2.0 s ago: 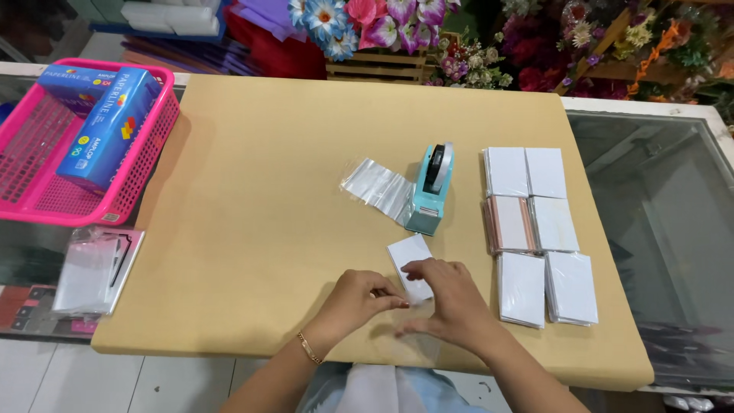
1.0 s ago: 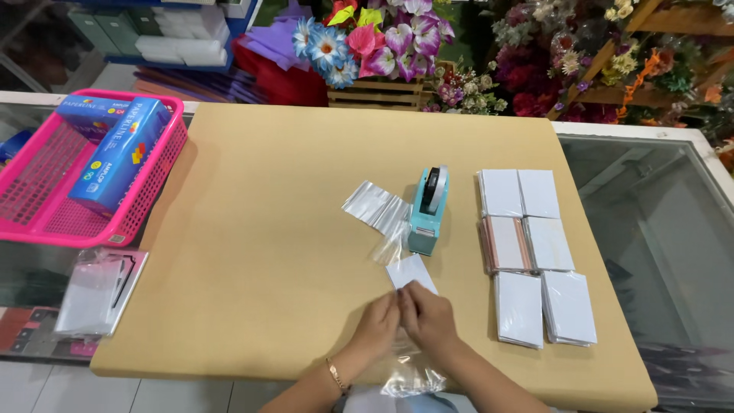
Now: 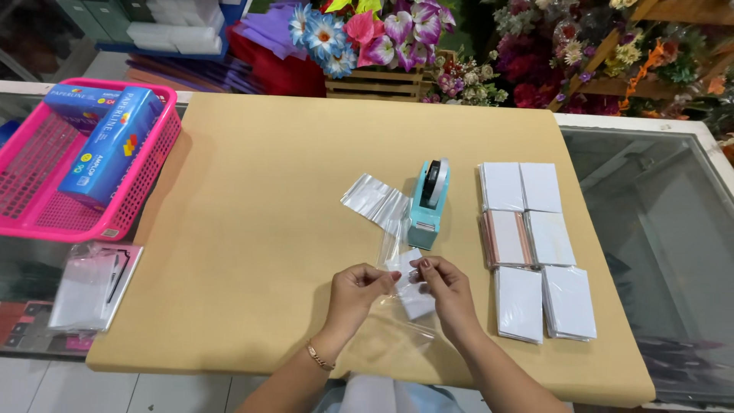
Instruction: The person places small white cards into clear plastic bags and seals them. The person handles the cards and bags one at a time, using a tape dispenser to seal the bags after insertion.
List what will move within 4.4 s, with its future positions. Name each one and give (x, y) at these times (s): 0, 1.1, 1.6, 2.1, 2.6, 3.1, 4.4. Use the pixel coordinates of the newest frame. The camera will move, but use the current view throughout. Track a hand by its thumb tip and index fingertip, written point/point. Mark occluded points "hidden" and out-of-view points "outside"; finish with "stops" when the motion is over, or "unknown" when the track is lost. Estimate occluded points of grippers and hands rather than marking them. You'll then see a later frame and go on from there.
clear plastic bag: (404, 310) (392, 284) (392, 277) (350, 252) (351, 256) (354, 253) (372, 242)
left hand: (396, 276)/(391, 284) (391, 265)/(372, 254) (373, 276)/(368, 277) (331, 264)/(344, 244) (329, 260)/(344, 244) (324, 258)/(339, 240) (376, 257)/(387, 239)
right hand: (423, 265)/(414, 268) (403, 279)/(404, 280) (411, 274)/(420, 274) (416, 292)/(446, 277) (398, 303)/(426, 282) (423, 303)/(415, 269) (417, 299)/(407, 272)

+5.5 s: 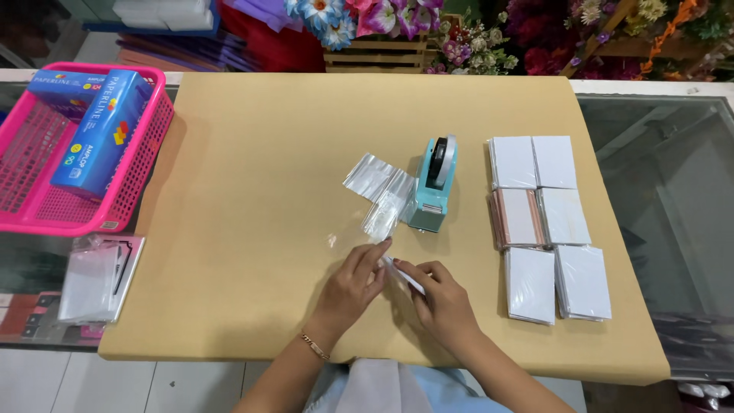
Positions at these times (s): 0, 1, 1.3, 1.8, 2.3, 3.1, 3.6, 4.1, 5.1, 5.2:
stack of small white cards: (404, 276) (412, 264) (418, 265) (425, 264) (432, 255) (415, 275) (434, 261) (427, 273) (420, 276) (416, 270)
clear plastic bag: (358, 237) (380, 232) (373, 229) (355, 222) (357, 223) (371, 234) (382, 242) (366, 231) (374, 235) (385, 242)
left hand: (378, 265)/(388, 243) (384, 269)/(389, 252) (380, 253)/(353, 233) (368, 243)/(359, 250) (380, 254)/(386, 249) (371, 235)/(375, 234) (393, 250)/(396, 255) (377, 242)/(385, 240) (389, 249)/(393, 234) (401, 256)/(396, 237)
right hand: (417, 290)/(398, 264) (414, 283)/(422, 253) (420, 282)/(432, 249) (427, 281)/(439, 250) (436, 272)/(447, 240) (422, 290)/(423, 268) (435, 280)/(448, 253) (433, 289)/(439, 264) (429, 284)/(421, 272) (424, 284)/(424, 260)

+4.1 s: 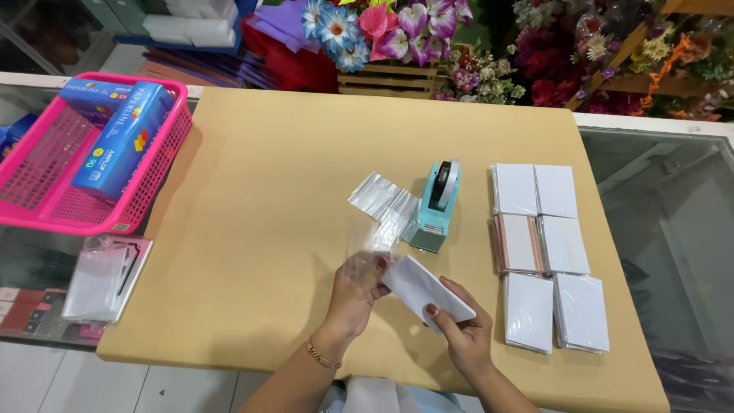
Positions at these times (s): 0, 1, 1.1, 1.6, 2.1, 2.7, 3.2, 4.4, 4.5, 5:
stack of small white cards: (427, 293) (420, 295) (416, 289) (411, 272) (398, 273) (384, 268) (352, 254) (387, 277) (389, 276) (398, 278)
clear plastic bag: (369, 248) (377, 252) (387, 259) (411, 272) (404, 276) (394, 279) (372, 262) (397, 293) (397, 293) (406, 294)
left hand: (380, 259)/(387, 258) (391, 266)/(395, 252) (402, 274)/(398, 255) (411, 279)/(408, 272) (416, 293)/(408, 259) (396, 269)/(392, 261) (356, 242)/(359, 244) (399, 273)/(394, 268) (401, 271)/(394, 266) (404, 280)/(387, 261)
right hand: (432, 310)/(440, 284) (428, 304)/(421, 291) (423, 303)/(425, 279) (428, 297)/(423, 272) (429, 290)/(429, 292) (412, 299)/(423, 270) (468, 266)/(460, 265) (407, 281)/(405, 273) (408, 283)/(407, 274) (407, 298)/(406, 284)

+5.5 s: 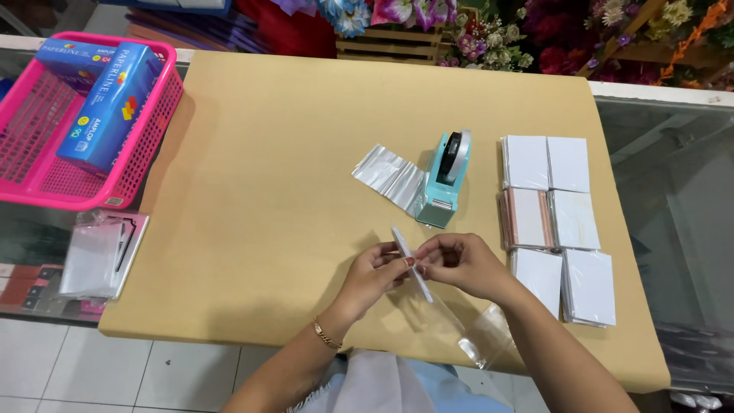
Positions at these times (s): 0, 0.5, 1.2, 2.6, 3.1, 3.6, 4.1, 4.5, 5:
stack of small white cards: (411, 264) (412, 264) (410, 254) (413, 260) (408, 260) (414, 255) (426, 255) (433, 255) (417, 248)
clear plastic bag: (419, 279) (420, 279) (418, 273) (421, 260) (422, 260) (425, 256) (436, 255) (441, 256) (437, 249)
left hand: (414, 260)/(401, 246) (415, 263)/(400, 244) (412, 261)/(395, 237) (408, 265)/(396, 262) (405, 278)/(401, 266) (411, 271)/(406, 252) (414, 260)/(419, 248) (427, 261)/(428, 254) (414, 248)/(416, 242)
right hand: (423, 273)/(414, 258) (423, 274)/(416, 258) (417, 267)/(427, 239) (425, 265)/(428, 264) (421, 261)/(419, 263) (422, 257)/(421, 260) (445, 261)/(447, 257) (446, 262)/(450, 259) (502, 252)/(508, 247)

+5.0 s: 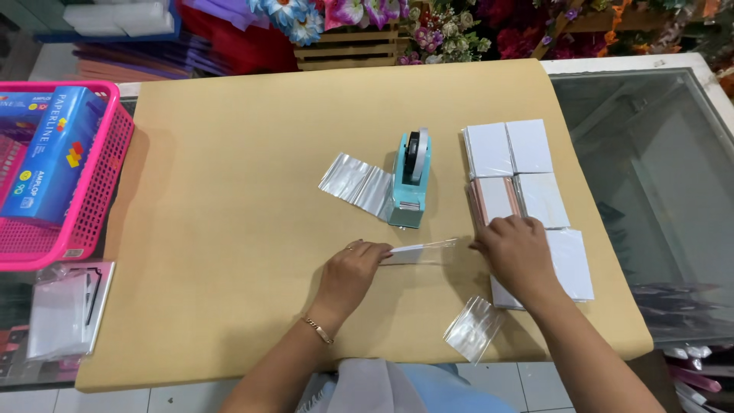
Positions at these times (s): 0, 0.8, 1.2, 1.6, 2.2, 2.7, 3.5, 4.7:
stack of small white cards: (390, 254) (406, 286) (397, 266) (389, 269) (368, 275) (347, 270) (365, 271) (395, 277)
clear plastic bag: (409, 252) (414, 289) (406, 267) (399, 268) (387, 274) (366, 266) (380, 260) (406, 275)
left hand: (386, 254)/(388, 248) (392, 270)/(399, 270) (383, 266)/(388, 261) (384, 276)/(385, 261) (362, 276)/(362, 274) (338, 268)/(340, 267) (348, 261)/(350, 253) (393, 275)/(390, 277)
right hand: (475, 244)/(480, 239) (426, 295)/(429, 285) (408, 268)/(406, 253) (412, 261)/(411, 260) (413, 198)/(415, 203) (419, 215)/(419, 220) (440, 218)/(440, 215) (421, 266)/(419, 265)

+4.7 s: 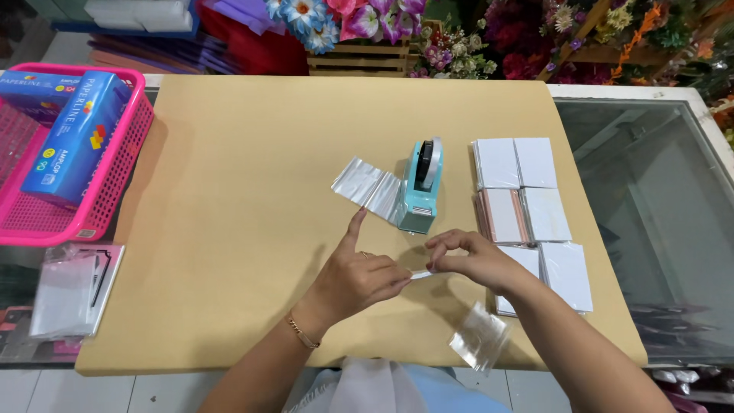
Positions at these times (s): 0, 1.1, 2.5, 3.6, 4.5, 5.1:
stack of small white cards: (407, 276) (390, 260) (366, 271) (424, 271) (403, 268) (400, 275)
clear plastic bag: (419, 275) (403, 258) (381, 272) (430, 270) (411, 269) (414, 279)
left hand: (408, 274)/(404, 276) (361, 261)/(366, 255) (335, 268)/(338, 265) (398, 260)/(401, 249) (403, 265)/(401, 265) (406, 290)/(412, 241)
right hand: (432, 268)/(429, 268) (424, 233)/(432, 225) (423, 231)/(423, 233) (414, 249)/(415, 247) (412, 267)/(409, 258) (418, 276)/(415, 276)

